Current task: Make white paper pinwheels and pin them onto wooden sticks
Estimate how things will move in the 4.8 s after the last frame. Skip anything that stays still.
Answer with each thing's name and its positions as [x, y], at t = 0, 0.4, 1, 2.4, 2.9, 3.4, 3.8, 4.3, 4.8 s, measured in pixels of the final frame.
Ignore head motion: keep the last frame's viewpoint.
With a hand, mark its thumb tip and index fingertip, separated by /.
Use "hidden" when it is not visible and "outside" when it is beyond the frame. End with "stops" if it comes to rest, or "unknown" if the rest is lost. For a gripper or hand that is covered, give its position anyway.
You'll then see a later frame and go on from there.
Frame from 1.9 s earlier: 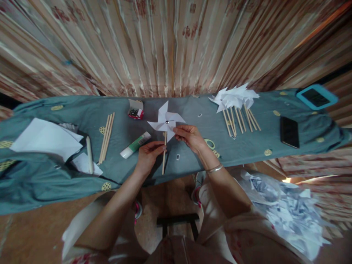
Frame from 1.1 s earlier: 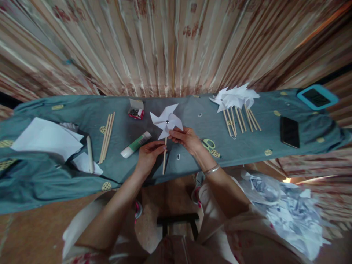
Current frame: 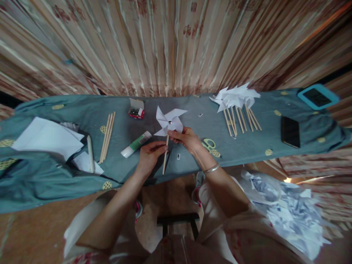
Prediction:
right hand: [167, 133]/[170, 135] [166, 133]/[170, 136] [165, 134]/[170, 136] [173, 128]/[174, 132] [170, 131]/[171, 133] [177, 123]/[176, 128] [180, 121]/[181, 126] [177, 123]/[179, 131] [172, 128]/[175, 133]

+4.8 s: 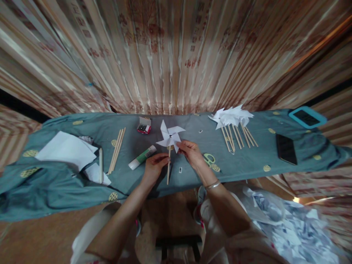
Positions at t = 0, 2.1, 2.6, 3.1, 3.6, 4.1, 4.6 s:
white paper pinwheel on a wooden stick: [171, 139] [221, 119] [218, 120] stops
left hand: [173, 158]/[169, 156] [175, 170]/[173, 166] [175, 171]/[174, 168] [175, 172]/[174, 169] [169, 177]/[167, 181] outside [57, 263]/[67, 260]
right hand: [176, 144]/[178, 148] [220, 129]/[224, 130] unknown

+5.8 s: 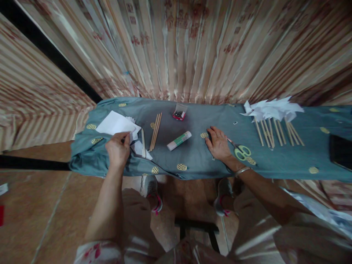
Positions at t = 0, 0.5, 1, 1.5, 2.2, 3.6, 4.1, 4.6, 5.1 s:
white paper square: hidden hidden [120, 130] [161, 129] [209, 153] [205, 149] stops
white paper square: hidden hidden [119, 128] [152, 129] stops
left hand: [128, 136]/[130, 134] [127, 135]/[127, 135] [125, 134]/[125, 135] [153, 128]/[154, 127] [216, 165]/[218, 165] [210, 171]/[212, 154] [209, 172]/[210, 155] [208, 172]/[209, 155] [202, 172]/[205, 157]

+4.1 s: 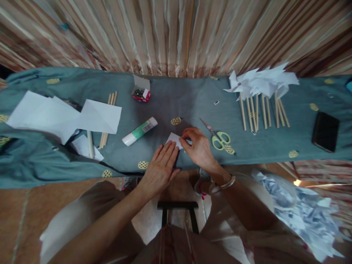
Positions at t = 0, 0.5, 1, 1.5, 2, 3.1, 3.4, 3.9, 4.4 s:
white paper square: [174, 141] [177, 142] [177, 142] [175, 143] [172, 144] [171, 146] [171, 146] [173, 147] [178, 147]
left hand: [178, 168]/[179, 148] [178, 168]/[178, 149] [170, 169]/[174, 151] [160, 172]/[165, 156] [163, 170]/[166, 155] [161, 173]/[162, 165] [157, 168]/[157, 165] [166, 157]/[169, 143] [162, 153]/[171, 149]
right hand: [182, 138]/[181, 142] [179, 145]/[180, 135] [189, 142]/[187, 131] [193, 141]/[188, 131] [177, 148]/[166, 144] [178, 148]/[166, 145] [178, 143]/[173, 133] [176, 149]/[177, 148] [191, 146]/[181, 144]

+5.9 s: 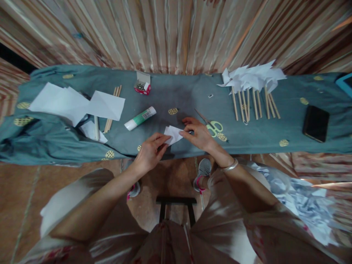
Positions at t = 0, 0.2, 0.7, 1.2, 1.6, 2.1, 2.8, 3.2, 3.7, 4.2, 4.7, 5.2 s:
left hand: [167, 144]/[172, 138] [167, 144]/[170, 139] [167, 144]/[170, 140] [167, 143]/[170, 140] [167, 143]/[170, 140] [169, 144]/[172, 140] [165, 151]/[172, 148] [163, 153]/[169, 151] [162, 153]/[165, 153] stops
right hand: [180, 133]/[184, 136] [179, 133]/[183, 136] [179, 132]/[183, 135] [179, 132]/[183, 135] [179, 132]/[183, 135] [178, 131]/[182, 133] [183, 134]/[185, 131] [188, 133]/[187, 131] [191, 131]/[188, 132] [192, 129]/[184, 127] [181, 135]/[180, 131] [180, 136]/[179, 134]

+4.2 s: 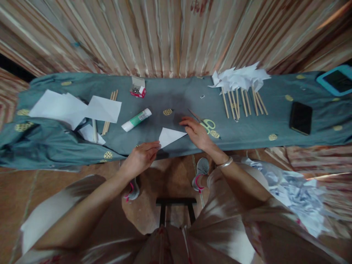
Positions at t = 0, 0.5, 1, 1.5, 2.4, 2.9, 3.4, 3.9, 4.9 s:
white paper square: [170, 136] [169, 137] [169, 137] [171, 125] [166, 126] [169, 123] [165, 116] [156, 109] [139, 93]
green-handled scissors: [203, 123] [203, 123] [203, 123] [203, 123] [203, 123] [203, 123] [199, 123] [201, 123] [178, 134]
left hand: [155, 152]/[161, 151] [155, 151]/[161, 150] [156, 150]/[161, 150] [155, 140]/[155, 138] [164, 124]/[161, 123] [168, 119]/[166, 118] [165, 115]/[161, 114] [156, 108]/[152, 107] [138, 96]/[137, 103]
right hand: [186, 128]/[179, 127] [176, 134]/[175, 131] [175, 135]/[174, 133] [177, 128]/[179, 128] [179, 134]/[180, 127] [179, 125]/[180, 130] [191, 117]/[191, 121] [204, 126]/[204, 122] [180, 131]/[170, 137]

